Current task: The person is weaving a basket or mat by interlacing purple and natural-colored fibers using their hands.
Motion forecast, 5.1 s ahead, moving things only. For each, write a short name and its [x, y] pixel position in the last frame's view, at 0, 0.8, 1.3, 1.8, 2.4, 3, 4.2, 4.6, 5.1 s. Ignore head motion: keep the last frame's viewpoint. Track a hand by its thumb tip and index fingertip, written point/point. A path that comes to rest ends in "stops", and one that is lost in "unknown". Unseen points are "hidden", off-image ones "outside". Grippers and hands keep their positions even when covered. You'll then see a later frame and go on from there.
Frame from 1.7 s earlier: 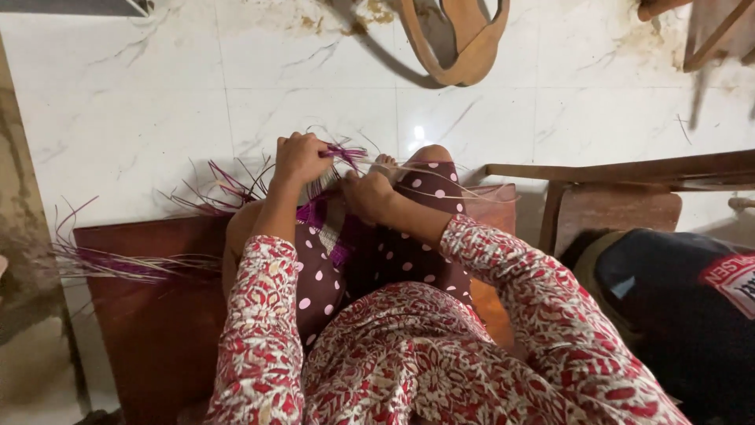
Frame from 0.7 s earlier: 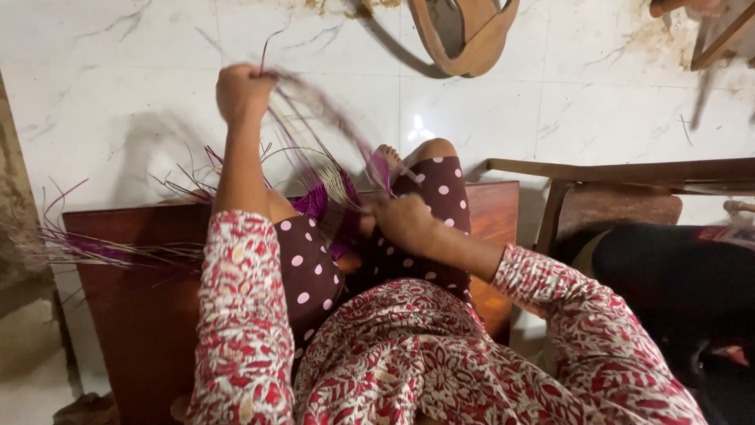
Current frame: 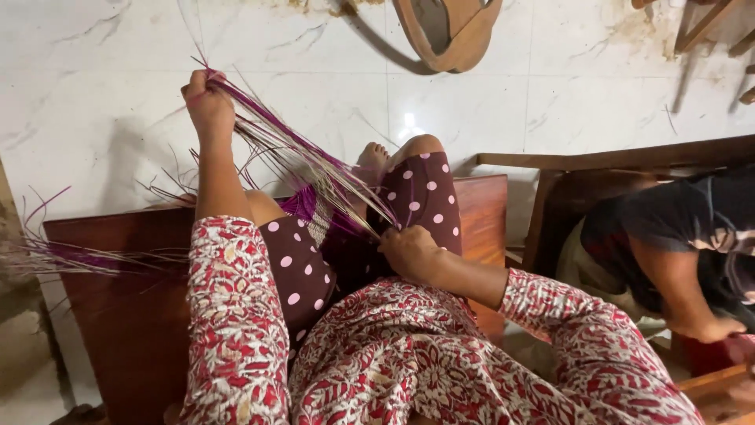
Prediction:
purple and cream woven piece with loose fiber ends: [321, 210] [323, 210] [322, 197] [324, 217] [321, 218] [327, 218] stops
left hand: [211, 87]/[221, 76] [176, 68]/[186, 66] [222, 65]/[236, 62] [201, 71]/[163, 67] [307, 188]/[302, 191] [321, 187]/[315, 183] [266, 126]/[251, 116] [323, 187]/[312, 191] [323, 183]/[315, 183]
right hand: [393, 252]/[392, 241] [385, 249]/[396, 245] [420, 211]/[397, 192] [426, 270]/[436, 272] [338, 190]/[335, 182] [344, 188]/[336, 181] [351, 187]/[343, 181] stops

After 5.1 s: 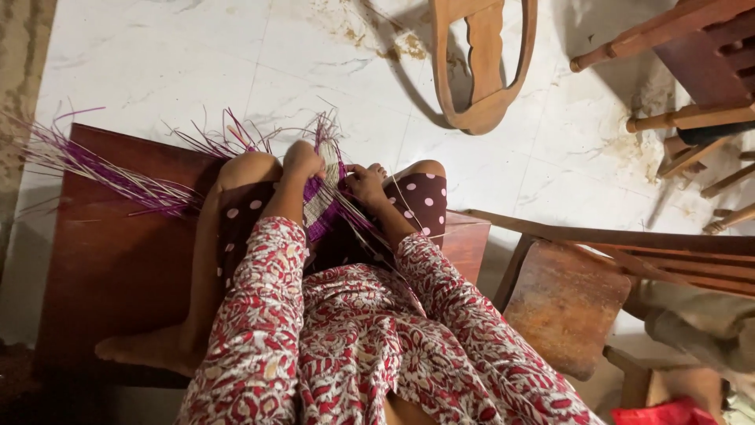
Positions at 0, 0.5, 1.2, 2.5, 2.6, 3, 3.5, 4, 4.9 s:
left hand: [324, 168]/[316, 167] [292, 88]/[267, 71] [346, 172]/[348, 170] [339, 165]/[331, 168] [337, 167]/[330, 168] [330, 164]/[321, 159] [337, 162]/[331, 165] [332, 153]/[326, 154] [357, 139]/[360, 134]
right hand: [348, 176]/[342, 165] [345, 174]/[342, 167] [418, 265]/[410, 254] [340, 173]/[337, 174] [340, 170]/[337, 174] [339, 165]/[336, 171] [341, 160]/[337, 161] [341, 163]/[337, 165] [362, 141]/[365, 145]

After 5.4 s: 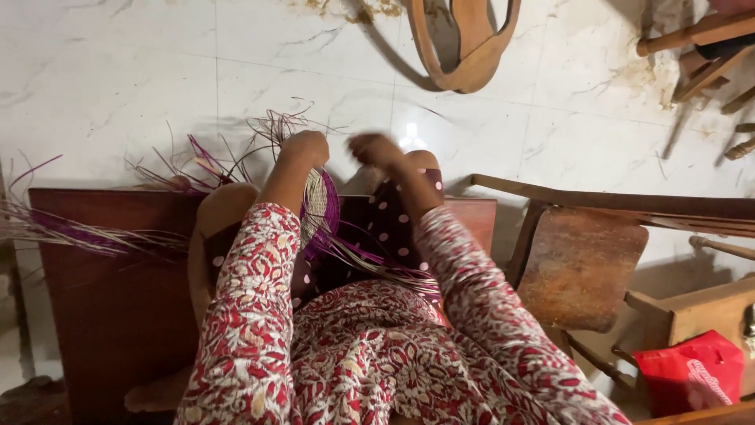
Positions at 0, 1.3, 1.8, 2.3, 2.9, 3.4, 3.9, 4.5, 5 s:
purple and cream woven piece with loose fiber ends: [315, 203] [314, 202] [307, 196] [301, 203] [303, 195] [302, 201] [301, 198] [290, 211] [284, 208]
left hand: [323, 153]/[318, 155] [312, 170]/[309, 170] [322, 168]/[320, 163] [319, 175]/[322, 170] [318, 167]/[319, 162] [316, 169]/[317, 167] [317, 163]/[319, 163] [296, 179]/[297, 176] [262, 174]/[260, 176]
right hand: [354, 143]/[351, 138] [312, 160]/[315, 174] [367, 120]/[367, 128] [334, 122]/[328, 118] [363, 127]/[368, 132] [329, 133]/[328, 134] [366, 118]/[363, 131] [309, 163]/[306, 160] [284, 170]/[283, 167]

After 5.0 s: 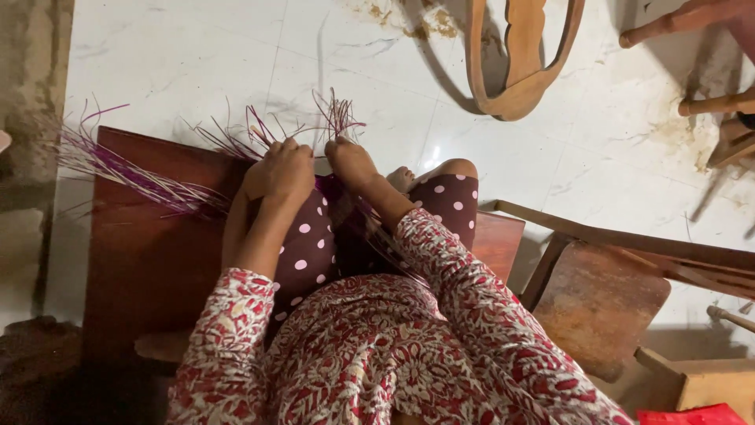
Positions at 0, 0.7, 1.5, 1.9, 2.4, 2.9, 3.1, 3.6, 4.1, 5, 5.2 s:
purple and cream woven piece with loose fiber ends: [335, 189] [358, 185] [350, 199] [352, 200] [357, 210] [355, 216] [355, 211] [363, 207] [363, 204] stops
left hand: [312, 157]/[308, 159] [327, 181]/[322, 189] [331, 182]/[329, 187] [333, 202]/[331, 204] [322, 232]/[312, 232] [328, 178]/[327, 176] [326, 179]/[324, 176] [325, 176]/[321, 174] [321, 173]/[318, 172] stops
right hand: [329, 159]/[328, 157] [343, 152]/[345, 154] [369, 151]/[366, 153] [369, 154]/[366, 155] [389, 163]/[387, 154] [371, 184]/[366, 169] [375, 186]/[372, 168] [381, 193]/[374, 178] stops

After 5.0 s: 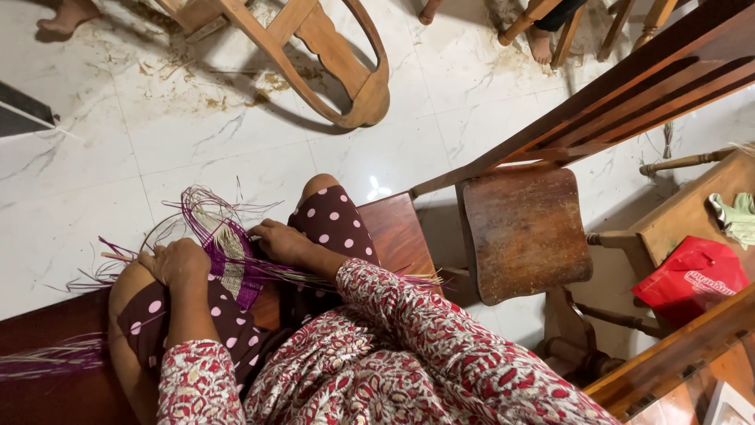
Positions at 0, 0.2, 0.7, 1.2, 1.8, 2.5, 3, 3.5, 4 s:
left hand: [185, 256]/[189, 257] [187, 257]/[190, 257] [197, 263]/[193, 262] [197, 265]/[192, 265] [195, 258]/[193, 260] [187, 258]/[191, 256] [189, 258]/[192, 256] [188, 258]/[193, 257] [198, 261]/[202, 268]
right hand: [260, 241]/[249, 235] [260, 240]/[249, 235] [260, 241]/[249, 235] [255, 238]/[244, 230] [247, 225]/[243, 220] stops

